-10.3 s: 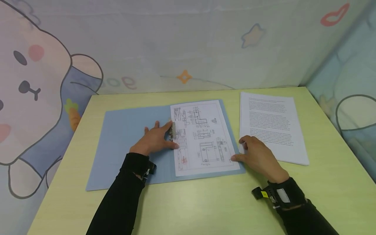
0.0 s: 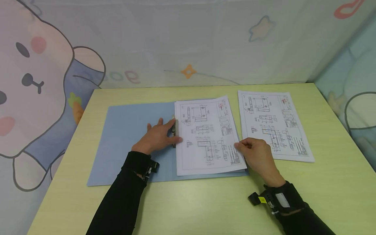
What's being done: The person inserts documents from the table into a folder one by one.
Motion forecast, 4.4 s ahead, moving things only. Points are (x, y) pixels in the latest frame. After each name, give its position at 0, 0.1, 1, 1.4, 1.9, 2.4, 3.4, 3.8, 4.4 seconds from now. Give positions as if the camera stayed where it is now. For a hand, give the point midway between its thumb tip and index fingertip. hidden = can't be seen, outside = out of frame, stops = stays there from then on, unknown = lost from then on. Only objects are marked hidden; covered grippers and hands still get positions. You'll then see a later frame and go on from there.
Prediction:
right hand: (237, 144) (237, 144) (238, 145) (239, 144) (245, 141) (262, 147) (294, 138) (304, 137) unknown

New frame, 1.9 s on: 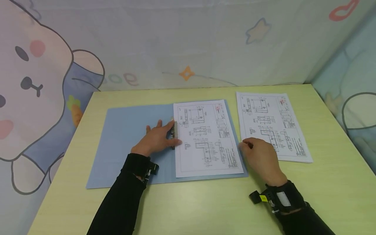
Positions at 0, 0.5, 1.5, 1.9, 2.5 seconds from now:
right hand: (243, 142) (260, 148) (293, 139) (302, 138) unknown

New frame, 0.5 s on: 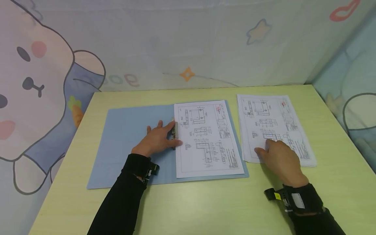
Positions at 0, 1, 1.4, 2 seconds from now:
right hand: (261, 148) (294, 139) (303, 138) unknown

